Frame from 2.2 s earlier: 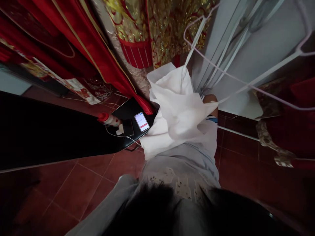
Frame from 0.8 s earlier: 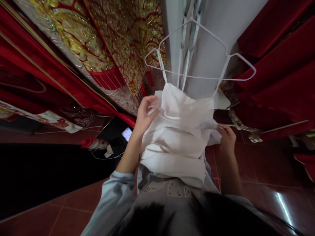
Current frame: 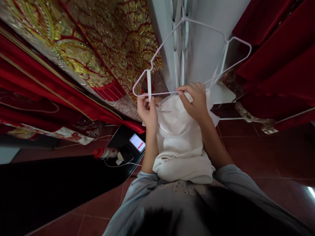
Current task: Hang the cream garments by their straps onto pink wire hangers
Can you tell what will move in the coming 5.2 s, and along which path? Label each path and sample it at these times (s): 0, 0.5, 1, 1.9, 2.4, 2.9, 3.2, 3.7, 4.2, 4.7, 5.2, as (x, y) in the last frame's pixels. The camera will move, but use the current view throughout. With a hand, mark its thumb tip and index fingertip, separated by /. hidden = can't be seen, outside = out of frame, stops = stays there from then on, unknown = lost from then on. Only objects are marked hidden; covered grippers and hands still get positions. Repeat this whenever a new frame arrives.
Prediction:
cream strappy garment: (178, 131) (177, 132) (180, 133) (185, 131) (180, 134) (179, 133) (182, 133) (187, 128) (183, 129) (180, 131) (181, 130)
pink wire hanger: (191, 88) (190, 88) (179, 87) (186, 87) (193, 84) (192, 85) (193, 84) (187, 85) (187, 87) (189, 85) (186, 85)
left hand: (154, 95)/(151, 98) (118, 83)/(126, 87) (149, 87)/(157, 89) (147, 82)/(155, 90) (137, 96)/(135, 87) (151, 69)/(140, 77) (136, 79)/(136, 74) (146, 81)/(150, 82) (148, 80)/(150, 83) (155, 90)/(160, 96) (107, 83)/(111, 78)
right hand: (178, 91)/(175, 92) (177, 94)/(173, 93) (170, 99)/(166, 91) (266, 70)/(267, 62) (187, 94)/(189, 87) (188, 98)/(189, 87) (185, 100)/(185, 88) (256, 61)/(269, 50) (193, 66)/(194, 59) (181, 93)/(182, 87) (181, 94)/(180, 86)

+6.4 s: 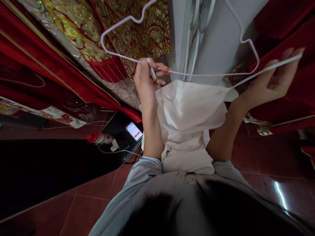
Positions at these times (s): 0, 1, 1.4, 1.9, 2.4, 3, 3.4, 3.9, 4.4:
cream strappy garment: (187, 122) (181, 121) (183, 122) (190, 119) (186, 123) (188, 123) (178, 121) (182, 123) (187, 120)
pink wire hanger: (182, 74) (200, 72) (204, 71) (202, 71) (198, 73) (197, 73) (194, 72) (179, 71) (180, 73)
left hand: (142, 60)/(153, 68) (150, 44)/(152, 41) (135, 47)/(133, 46) (141, 55)/(144, 57) (141, 59)/(144, 59) (128, 50)/(145, 61) (124, 59)/(133, 59) (147, 55)/(153, 63) (151, 51)/(153, 64)
right hand: (275, 63)/(299, 50) (201, 76)/(211, 60) (201, 78)/(212, 60) (277, 56)/(294, 47) (212, 50)/(219, 34) (197, 85)/(198, 73) (193, 86)/(195, 75) (211, 68)/(213, 61) (230, 45)/(233, 29)

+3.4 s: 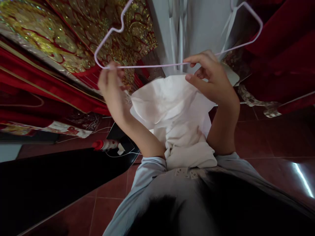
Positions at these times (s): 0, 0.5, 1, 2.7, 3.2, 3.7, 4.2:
cream strappy garment: (175, 118) (177, 120) (181, 116) (179, 121) (185, 114) (180, 120) (180, 119)
pink wire hanger: (180, 64) (164, 66) (165, 68) (192, 59) (182, 65) (190, 64) (193, 64)
left hand: (107, 64)/(116, 62) (127, 55)/(134, 63) (129, 51)/(134, 64) (117, 58)/(95, 48) (118, 56)/(96, 50) (120, 59)/(99, 48) (123, 62)/(99, 62)
right hand: (182, 79)/(182, 67) (197, 56)/(199, 48) (214, 25)/(216, 6) (203, 57)/(207, 49) (234, 23)/(242, 15) (240, 4)/outside (176, 76)/(174, 68)

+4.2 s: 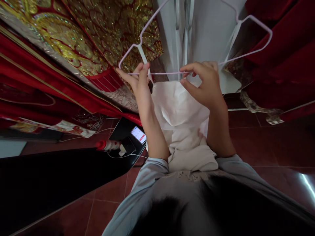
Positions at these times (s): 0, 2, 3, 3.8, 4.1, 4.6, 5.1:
cream strappy garment: (182, 122) (185, 120) (180, 120) (182, 124) (192, 119) (183, 122) (181, 123)
pink wire hanger: (196, 71) (175, 75) (179, 71) (184, 71) stops
left hand: (132, 67)/(110, 67) (133, 58)/(143, 66) (123, 32)/outside (132, 62)/(134, 64) (129, 66)/(130, 65) (132, 63)/(130, 65) (153, 75)/(153, 80)
right hand: (180, 82)/(178, 74) (267, 33)/(276, 8) (198, 71)/(199, 75) (222, 53)/(223, 48) (259, 32)/(265, 22) (237, 51)/(256, 25) (185, 81)/(184, 75)

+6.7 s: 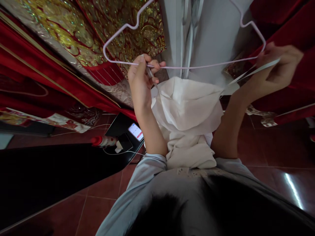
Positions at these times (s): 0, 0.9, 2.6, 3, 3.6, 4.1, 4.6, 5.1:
cream strappy garment: (187, 121) (178, 120) (184, 122) (190, 117) (183, 124) (185, 120) (179, 119) (183, 118)
pink wire hanger: (185, 68) (193, 69) (192, 67) (189, 69) (184, 72) (190, 71) (195, 70) (191, 67)
left hand: (140, 55)/(147, 61) (112, 59)/(118, 48) (136, 55)/(150, 63) (136, 57)/(149, 62) (139, 54)/(150, 65) (139, 52)/(150, 59) (113, 57)/(115, 54) (135, 63)/(134, 60)
right hand: (227, 44)/(213, 53) (199, 70)/(200, 72) (196, 73)/(196, 63) (240, 31)/(241, 36) (180, 85)/(175, 73) (183, 82)/(178, 72) (185, 82)/(182, 74) (218, 72)/(229, 46)

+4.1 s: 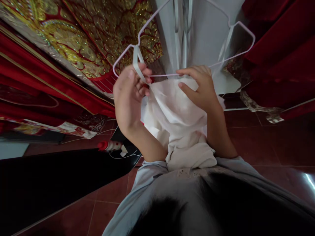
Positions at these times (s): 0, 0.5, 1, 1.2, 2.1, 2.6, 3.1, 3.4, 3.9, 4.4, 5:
cream strappy garment: (181, 121) (178, 121) (182, 119) (181, 120) (179, 122) (177, 121) (181, 123) (187, 118) (184, 121) stops
pink wire hanger: (185, 73) (189, 72) (185, 70) (185, 68) (184, 71) (186, 71) (193, 70) (184, 71) (181, 75) (183, 74) (185, 71)
left hand: (133, 62)/(145, 67) (113, 67)/(114, 65) (133, 71)/(132, 69) (140, 62)/(139, 67) (132, 76)/(130, 66) (128, 64)/(117, 56) unknown
right hand: (179, 85)/(174, 75) (181, 85)/(177, 77) (213, 72)/(221, 47) (209, 63)/(203, 57) (196, 75)/(193, 70) (192, 77)/(195, 73) (193, 78)/(197, 73) (242, 57)/(261, 39) (215, 61)/(224, 36) (191, 56)/(194, 39) (177, 83)/(175, 76)

